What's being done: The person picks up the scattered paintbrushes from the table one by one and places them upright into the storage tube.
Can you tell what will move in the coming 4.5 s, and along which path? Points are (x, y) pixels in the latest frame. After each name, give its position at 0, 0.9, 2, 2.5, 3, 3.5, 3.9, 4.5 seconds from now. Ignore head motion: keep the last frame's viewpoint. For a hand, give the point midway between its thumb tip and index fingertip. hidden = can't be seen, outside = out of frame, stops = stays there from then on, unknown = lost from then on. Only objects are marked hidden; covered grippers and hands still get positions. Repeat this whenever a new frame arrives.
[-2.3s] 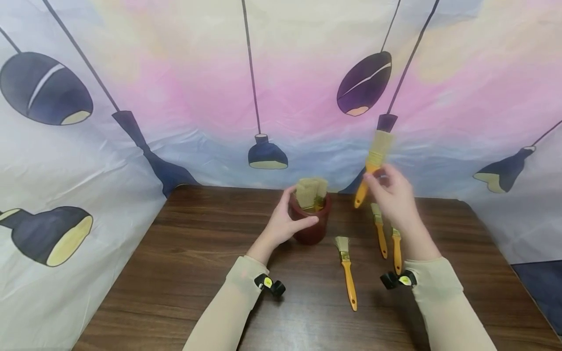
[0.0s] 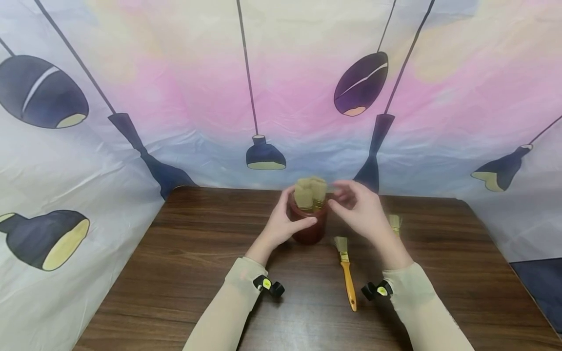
yellow-handled paintbrush: (395, 227) (395, 227) (401, 242) (396, 215) (368, 177) (333, 172) (318, 189) hidden
right hand: (325, 194) (391, 232) (396, 238) (388, 211) (356, 178) (327, 173) (317, 183) (328, 185)

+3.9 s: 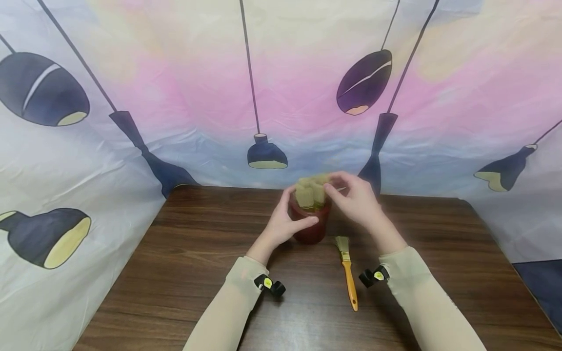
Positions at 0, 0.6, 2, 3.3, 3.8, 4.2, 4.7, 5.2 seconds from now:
yellow-handled paintbrush: (384, 236) (384, 236) (385, 229) (365, 181) (324, 179) (309, 196) (310, 198) (315, 204)
right hand: (319, 183) (330, 184) (374, 226) (351, 178) (314, 179) (301, 199) (300, 200) (308, 208)

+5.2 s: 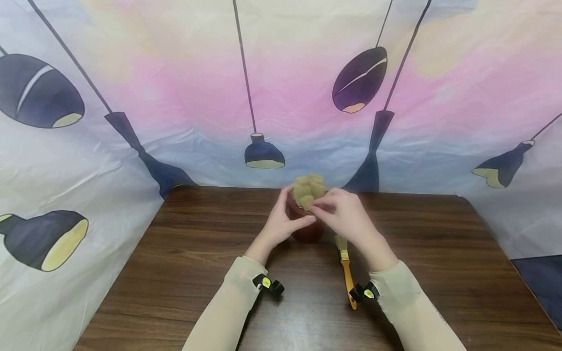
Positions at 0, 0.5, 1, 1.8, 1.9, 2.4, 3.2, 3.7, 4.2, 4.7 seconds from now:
yellow-handled paintbrush: (347, 270) (347, 270) (347, 270) (359, 260) (361, 258) (364, 253) (363, 205) (348, 175) (328, 181) (323, 187)
right hand: (305, 208) (331, 213) (341, 240) (349, 258) (352, 257) (356, 252) (356, 205) (337, 179) (320, 187) (315, 193)

